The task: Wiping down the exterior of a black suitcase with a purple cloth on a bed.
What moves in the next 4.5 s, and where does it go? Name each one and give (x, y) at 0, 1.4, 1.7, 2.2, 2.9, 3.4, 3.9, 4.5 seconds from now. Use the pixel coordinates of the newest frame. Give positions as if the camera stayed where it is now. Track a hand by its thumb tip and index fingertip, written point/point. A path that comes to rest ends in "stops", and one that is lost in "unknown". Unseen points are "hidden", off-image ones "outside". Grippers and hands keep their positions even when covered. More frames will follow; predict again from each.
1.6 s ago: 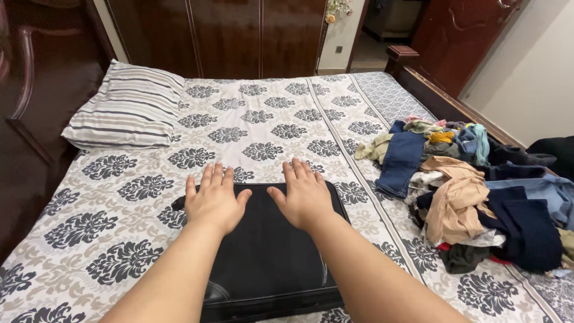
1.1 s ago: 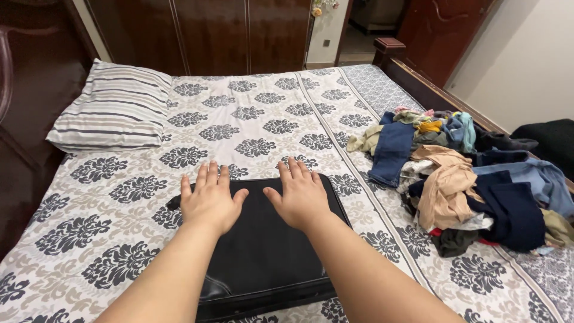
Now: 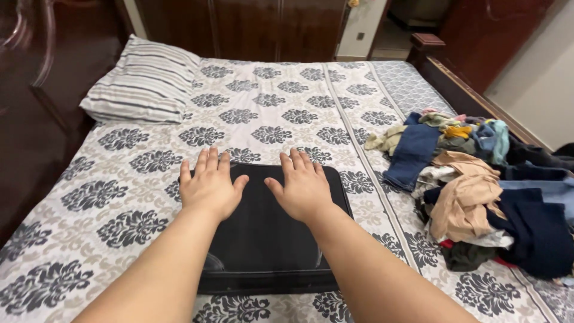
left hand: (245, 178)/(223, 152) outside outside outside unknown
right hand: (268, 181)/(285, 152) (71, 310)/(90, 249) outside outside unknown

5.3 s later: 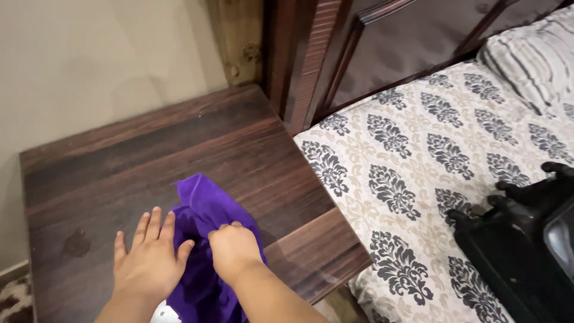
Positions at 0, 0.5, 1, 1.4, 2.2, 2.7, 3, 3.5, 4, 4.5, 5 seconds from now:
purple cloth: (206, 247) (257, 210) (325, 173) (403, 177) (548, 208) outside outside outside (529, 244) (538, 212) (518, 229)
left hand: (189, 242)/(167, 212) (255, 178)/(236, 139) (347, 146)/(332, 104) (477, 189)/(461, 108) outside outside outside outside/(571, 172) outside (573, 199)/outside (570, 195)/(572, 178)
right hand: (220, 248)/(217, 244) (275, 184)/(271, 180) (373, 141)/(368, 134) (523, 146)/(514, 131) outside outside outside outside (571, 212)/outside outside (566, 210)/outside

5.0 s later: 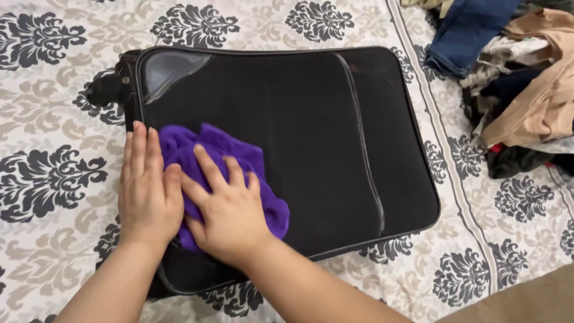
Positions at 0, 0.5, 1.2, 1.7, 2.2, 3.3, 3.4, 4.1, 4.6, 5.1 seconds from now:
purple cloth: (222, 184) (214, 151) (206, 202) (200, 113) (209, 170) (241, 127) (235, 132) (280, 114) (307, 104) (325, 174)
left hand: (176, 165)/(151, 130) (178, 164)/(151, 129) (165, 102)/(140, 70) (155, 102)/(126, 64) (164, 102)/(139, 64) (186, 103)/(162, 65) (192, 105)/(169, 67) (244, 97)/(226, 61) (266, 101)/(250, 63) (294, 137)/(281, 100)
right hand: (191, 216)/(176, 172) (175, 169)/(164, 128) (179, 247)/(144, 212) (161, 116)/(147, 70) (182, 201)/(152, 160) (207, 139)/(204, 91) (206, 144)/(193, 98) (250, 106)/(254, 71) (283, 108)/(274, 65) (301, 184)/(297, 140)

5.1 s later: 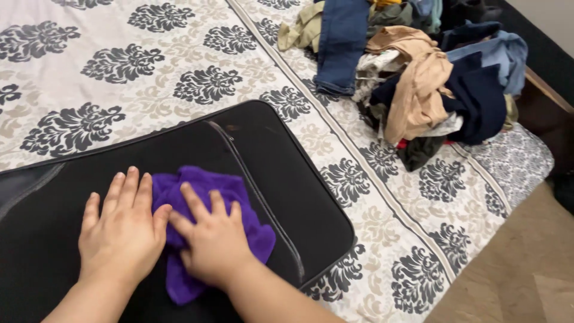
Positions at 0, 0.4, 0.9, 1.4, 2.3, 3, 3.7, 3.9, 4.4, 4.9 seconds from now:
purple cloth: (211, 231) (223, 247) (231, 171) (244, 129) (299, 178) (278, 129) (311, 199) (323, 233) outside (262, 311)
left hand: (166, 207)/(143, 175) (191, 219)/(168, 189) (205, 183)/(180, 153) (222, 160)/(203, 129) (264, 200)/(248, 170) (269, 168)/(243, 134) (269, 233)/(248, 199) (261, 270)/(239, 234) outside/(183, 311) outside
right hand: (187, 252)/(167, 210) (196, 269)/(180, 231) (207, 181)/(194, 148) (220, 134)/(215, 99) (275, 188)/(275, 149) (260, 132)/(254, 98) (292, 210)/(280, 180) (302, 249)/(291, 213) outside outside/(218, 290)

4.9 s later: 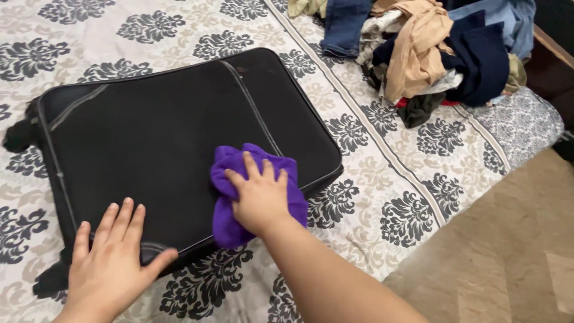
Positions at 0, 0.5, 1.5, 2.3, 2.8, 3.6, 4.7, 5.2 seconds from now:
purple cloth: (257, 193) (175, 225) (160, 178) (138, 105) (139, 86) (153, 135) outside outside
black suitcase: (179, 161) (179, 161) (179, 161) (179, 161) (216, 151) (221, 159) (266, 222) (264, 221)
left hand: (173, 252)/(137, 202) (107, 227)/(50, 221) (100, 143)/(65, 113) (94, 106)/(76, 75) (103, 101)/(90, 77) (107, 152)/(88, 116) outside/(76, 303) outside
right hand: (232, 205)/(222, 173) (145, 245)/(139, 207) (130, 188)/(112, 153) (109, 102)/(100, 66) (110, 74)/(116, 47) (115, 123)/(129, 83) outside/(146, 245) outside

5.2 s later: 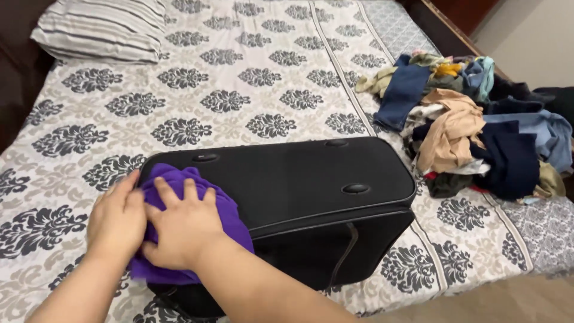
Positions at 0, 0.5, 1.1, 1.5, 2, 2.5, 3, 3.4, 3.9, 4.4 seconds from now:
purple cloth: (191, 223) (269, 181) (200, 194) (220, 186) (206, 190) (280, 179) (339, 165) (382, 157) (396, 198) (389, 209)
black suitcase: (278, 215) (254, 214) (254, 214) (254, 214) (254, 214) (254, 214) (254, 214) (254, 214) (254, 214) (295, 182)
left hand: (135, 190)/(135, 172) (181, 201)/(164, 179) (170, 198)/(143, 170) (164, 205)/(144, 180) (180, 203)/(151, 171) (247, 201)/(237, 176) (308, 186)/(293, 161) (375, 190)/(349, 155) (422, 200)/(413, 147) (392, 184)/(390, 138)
right hand: (146, 247)/(147, 203) (242, 184)/(247, 156) (171, 209)/(159, 181) (183, 191)/(189, 160) (174, 203)/(167, 174) (255, 190)/(254, 158) (319, 174)/(311, 146) (363, 157)/(361, 131) (397, 171)/(385, 168) (393, 189)/(391, 181)

